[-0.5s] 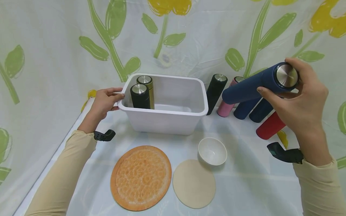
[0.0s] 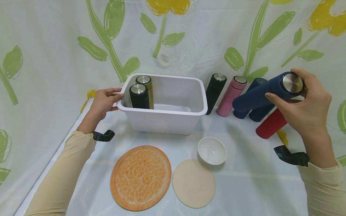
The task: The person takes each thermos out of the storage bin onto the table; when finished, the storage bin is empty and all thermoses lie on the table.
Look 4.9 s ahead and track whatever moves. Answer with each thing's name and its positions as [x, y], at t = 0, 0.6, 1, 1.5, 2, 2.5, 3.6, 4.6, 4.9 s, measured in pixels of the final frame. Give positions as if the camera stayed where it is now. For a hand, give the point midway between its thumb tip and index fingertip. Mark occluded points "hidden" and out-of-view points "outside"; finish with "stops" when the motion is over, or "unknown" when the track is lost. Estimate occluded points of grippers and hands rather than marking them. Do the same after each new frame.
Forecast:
blue thermos with silver cap: [265, 93] [264, 105] [261, 109] [259, 114] [257, 113] stops
right hand: [279, 82] [275, 92] [273, 94] [269, 97] [269, 95] [272, 94] [223, 84] [188, 90] [180, 92]

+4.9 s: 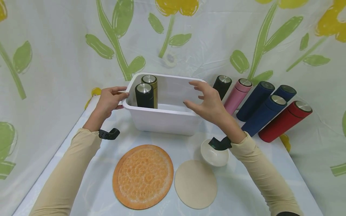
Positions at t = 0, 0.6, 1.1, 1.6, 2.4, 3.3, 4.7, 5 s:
black thermos with silver cap: [145, 98] [145, 98] [145, 98] [144, 98] [143, 99] [173, 99] [236, 90] [249, 93]
right hand: [186, 92] [167, 94] [151, 92] [139, 92] [137, 95] [172, 91] [255, 83] [270, 86]

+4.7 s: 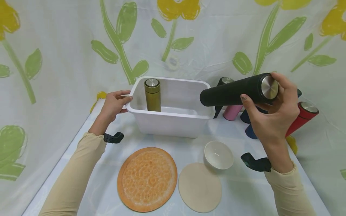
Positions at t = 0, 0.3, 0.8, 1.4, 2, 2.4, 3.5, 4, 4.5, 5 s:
black thermos with silver cap: [238, 92] [251, 94] [257, 102] [250, 111] [242, 116] stops
right hand: [257, 85] [272, 87] [275, 93] [261, 99] [251, 100] [249, 99] [232, 88] [210, 88] [191, 84] [175, 84]

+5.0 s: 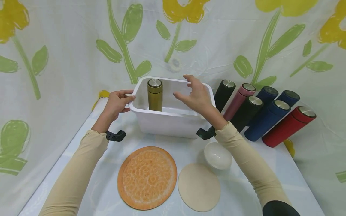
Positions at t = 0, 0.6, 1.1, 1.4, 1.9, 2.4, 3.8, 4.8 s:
gold thermos with silver cap: [155, 96] [155, 96] [155, 96] [154, 98] [154, 99] [156, 97] [205, 85] [247, 88]
right hand: [178, 85] [162, 85] [154, 84] [150, 85] [150, 88] [154, 86] [216, 78] [262, 82]

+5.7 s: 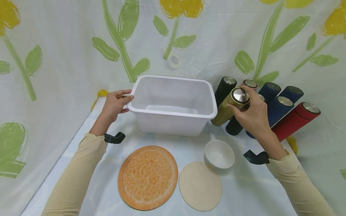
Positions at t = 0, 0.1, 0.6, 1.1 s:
gold thermos with silver cap: [229, 108] [227, 109] [223, 113] [223, 112]

